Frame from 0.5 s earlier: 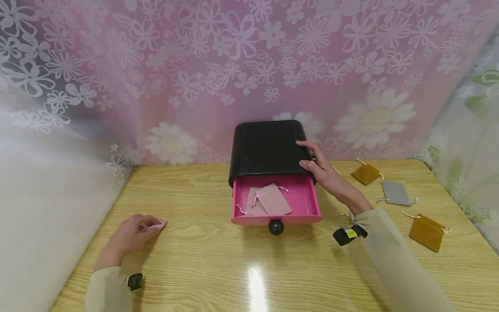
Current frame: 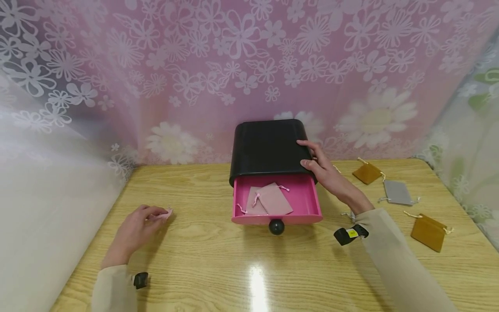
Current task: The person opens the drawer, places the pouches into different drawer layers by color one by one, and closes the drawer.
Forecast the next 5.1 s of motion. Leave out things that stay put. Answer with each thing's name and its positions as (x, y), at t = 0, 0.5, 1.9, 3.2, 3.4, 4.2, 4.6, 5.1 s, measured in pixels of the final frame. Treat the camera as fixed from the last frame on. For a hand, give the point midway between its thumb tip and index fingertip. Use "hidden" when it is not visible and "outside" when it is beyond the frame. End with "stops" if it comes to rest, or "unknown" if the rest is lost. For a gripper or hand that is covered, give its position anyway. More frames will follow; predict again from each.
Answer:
pink drawstring pouch: (161, 216) (169, 208) (201, 196) (248, 190) (258, 190) (266, 193) (269, 197) (265, 195)
left hand: (173, 216) (180, 208) (216, 199) (256, 197) (264, 198) (273, 202) (271, 201) (278, 217)

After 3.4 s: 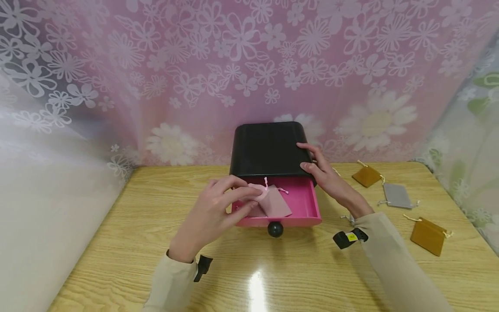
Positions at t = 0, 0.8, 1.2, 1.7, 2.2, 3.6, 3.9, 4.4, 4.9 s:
pink drawstring pouch: (257, 192) (265, 194) (268, 199) (266, 196) stops
left hand: (263, 200) (272, 204) (270, 203) (277, 220) (279, 226) (281, 233) (281, 232) stops

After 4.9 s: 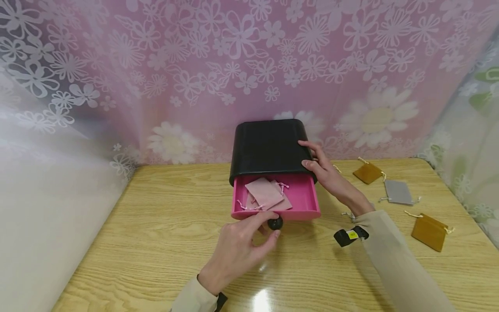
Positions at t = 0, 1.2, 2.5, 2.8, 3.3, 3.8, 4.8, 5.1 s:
pink drawer with black knob: (275, 199) (275, 190) (274, 182) stops
left hand: (283, 226) (283, 208) (281, 190) (282, 189) (283, 188) (281, 190) (245, 168) (248, 161)
right hand: (307, 151) (306, 151) (306, 151) (307, 151) (307, 150) (307, 151) (313, 156) (315, 167)

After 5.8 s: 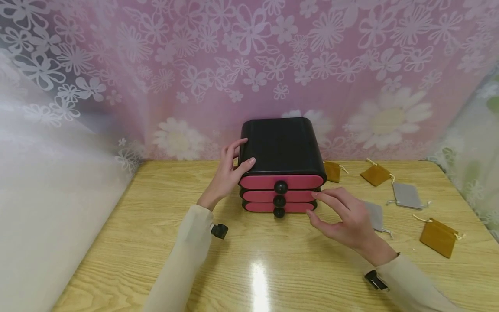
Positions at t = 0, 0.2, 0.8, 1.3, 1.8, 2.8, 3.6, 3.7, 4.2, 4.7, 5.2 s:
pink drawer with black knob: (280, 196) (280, 196) (280, 196) (281, 195) (281, 200) (282, 204) (281, 204) (281, 204) (281, 206) (282, 209) (282, 211)
right hand: (316, 204) (308, 207) (293, 208) (287, 205) (286, 212) (287, 222) (285, 222) (285, 222) (285, 226) (287, 232) (287, 239)

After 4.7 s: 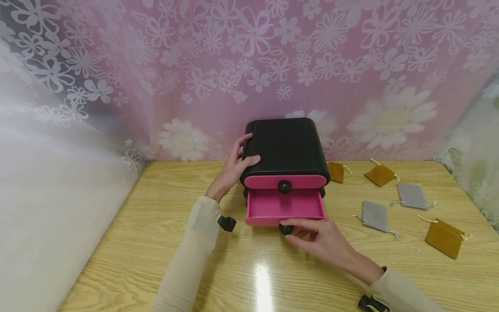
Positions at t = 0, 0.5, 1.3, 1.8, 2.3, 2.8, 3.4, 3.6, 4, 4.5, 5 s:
right hand: (290, 232) (291, 238) (291, 244) (293, 244) (306, 245) (326, 237) (345, 230) (350, 226) (362, 219) (369, 213) (373, 212)

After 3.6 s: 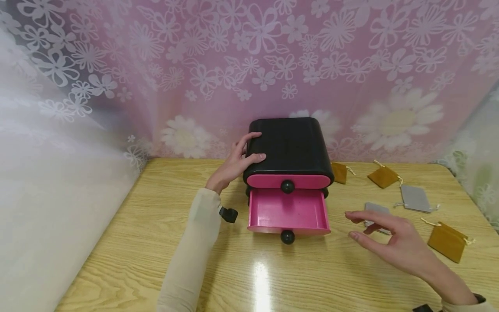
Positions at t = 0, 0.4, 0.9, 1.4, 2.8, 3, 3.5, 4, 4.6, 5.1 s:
right hand: (354, 227) (366, 220) (373, 214) (376, 214) (376, 222) (377, 224) (377, 229) (375, 229) (377, 228) (377, 224)

